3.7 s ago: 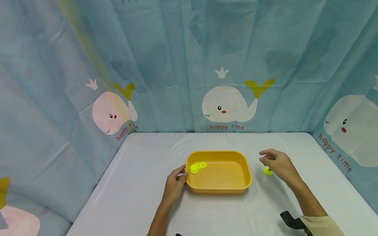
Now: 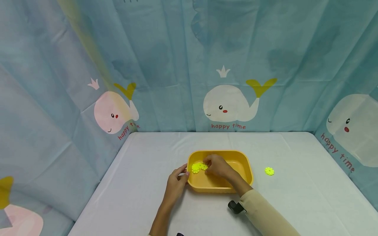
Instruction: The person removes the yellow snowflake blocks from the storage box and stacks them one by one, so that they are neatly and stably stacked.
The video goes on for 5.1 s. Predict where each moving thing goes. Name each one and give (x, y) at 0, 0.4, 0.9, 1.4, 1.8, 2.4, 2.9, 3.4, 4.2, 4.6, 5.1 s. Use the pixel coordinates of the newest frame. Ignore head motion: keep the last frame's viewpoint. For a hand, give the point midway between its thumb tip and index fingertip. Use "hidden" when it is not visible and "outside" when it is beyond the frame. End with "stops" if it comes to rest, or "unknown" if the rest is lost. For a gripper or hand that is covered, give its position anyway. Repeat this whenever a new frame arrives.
yellow snowflake block: (204, 166) (204, 167) (204, 167) (205, 165) (208, 162) (225, 161) (244, 162) (263, 163) (272, 168) stops
right hand: (201, 169) (200, 170) (200, 171) (201, 168) (204, 165) (222, 164) (241, 165) (260, 165) (270, 170) (270, 172) (269, 173)

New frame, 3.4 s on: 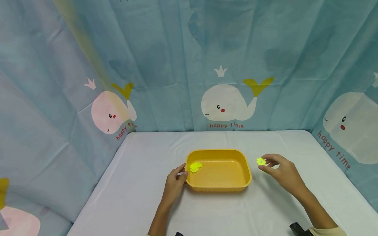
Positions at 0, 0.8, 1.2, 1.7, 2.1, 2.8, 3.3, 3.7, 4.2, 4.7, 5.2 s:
yellow snowflake block: (261, 161) (270, 166) (269, 168) stops
right hand: (257, 163) (268, 169) (268, 171) (267, 171) (266, 171) (267, 167) (256, 157) (241, 155) (219, 161) (204, 164) (197, 167)

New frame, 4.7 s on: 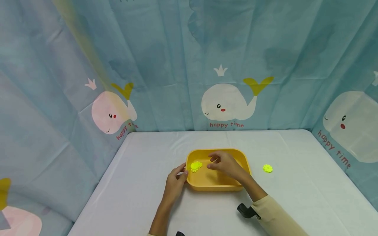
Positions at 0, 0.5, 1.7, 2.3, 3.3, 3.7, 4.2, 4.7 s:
yellow snowflake block: (198, 165) (198, 165) (199, 165) (199, 166) (201, 163) (208, 159) (226, 157) (248, 159)
right hand: (205, 163) (197, 166) (196, 168) (197, 169) (198, 167) (204, 162) (223, 161) (245, 163)

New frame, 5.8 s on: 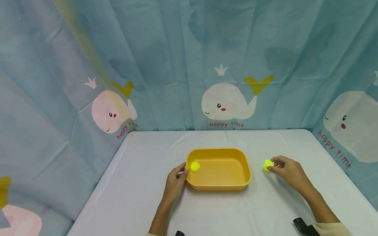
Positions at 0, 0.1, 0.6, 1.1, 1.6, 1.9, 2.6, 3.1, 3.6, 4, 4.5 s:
right hand: (268, 167) (269, 167) (269, 169) (268, 169) (267, 169) (268, 167) (257, 157) (238, 157) (218, 160) (206, 160) (197, 164)

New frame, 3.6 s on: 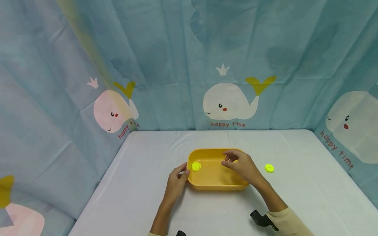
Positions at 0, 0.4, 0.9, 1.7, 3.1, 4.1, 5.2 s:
yellow snowflake block: (196, 167) (196, 167) (196, 167) (196, 167) (196, 169) (204, 167) (239, 162)
right hand: (219, 160) (208, 160) (198, 164) (191, 169) (193, 171) (203, 166) (239, 161)

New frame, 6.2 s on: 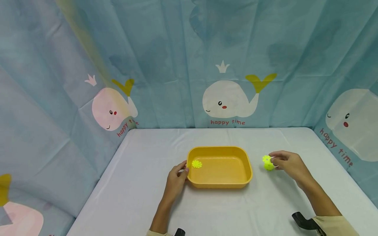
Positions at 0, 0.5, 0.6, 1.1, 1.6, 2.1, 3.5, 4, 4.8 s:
right hand: (269, 158) (273, 161) (274, 162) (273, 164) (273, 164) (274, 160) (239, 150) (219, 154) (195, 163)

